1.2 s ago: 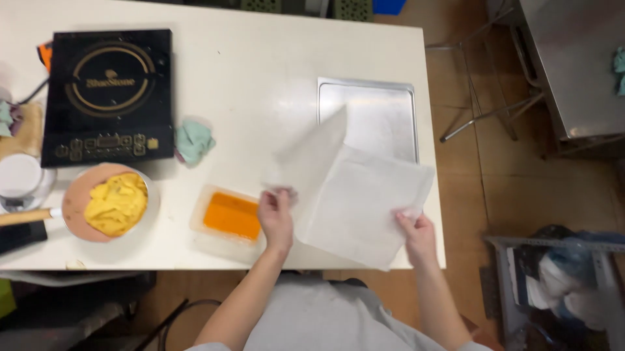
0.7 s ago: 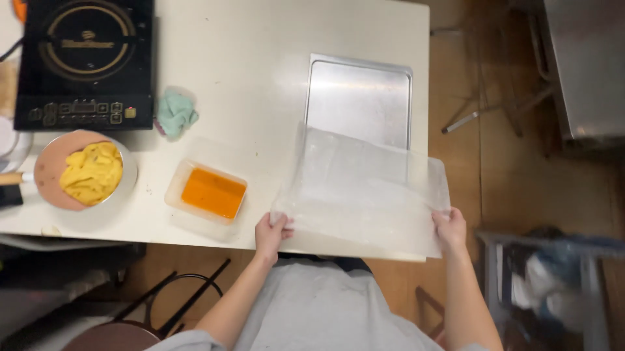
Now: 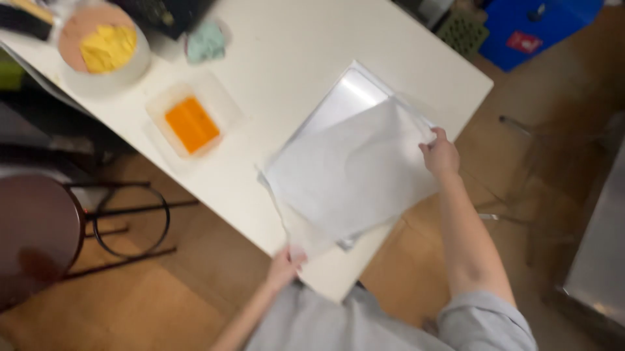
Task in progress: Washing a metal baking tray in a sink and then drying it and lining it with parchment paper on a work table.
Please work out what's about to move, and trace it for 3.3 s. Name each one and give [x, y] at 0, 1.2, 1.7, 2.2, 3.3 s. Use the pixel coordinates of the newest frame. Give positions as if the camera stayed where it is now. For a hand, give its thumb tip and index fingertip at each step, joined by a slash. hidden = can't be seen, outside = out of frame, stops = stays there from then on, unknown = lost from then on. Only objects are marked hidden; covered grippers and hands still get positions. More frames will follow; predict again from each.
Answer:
white parchment paper sheet: [347, 175] [362, 157] [361, 146] [358, 134] [393, 100]
left hand: [304, 253]/[302, 252] [351, 252]/[330, 245] [368, 216]/[350, 210] [351, 191]/[337, 191] [350, 165]/[343, 161]
right hand: [421, 144]/[434, 128] [418, 124]/[428, 100] [398, 130]/[392, 115] [370, 81]/[364, 72] [442, 42]/[445, 38]

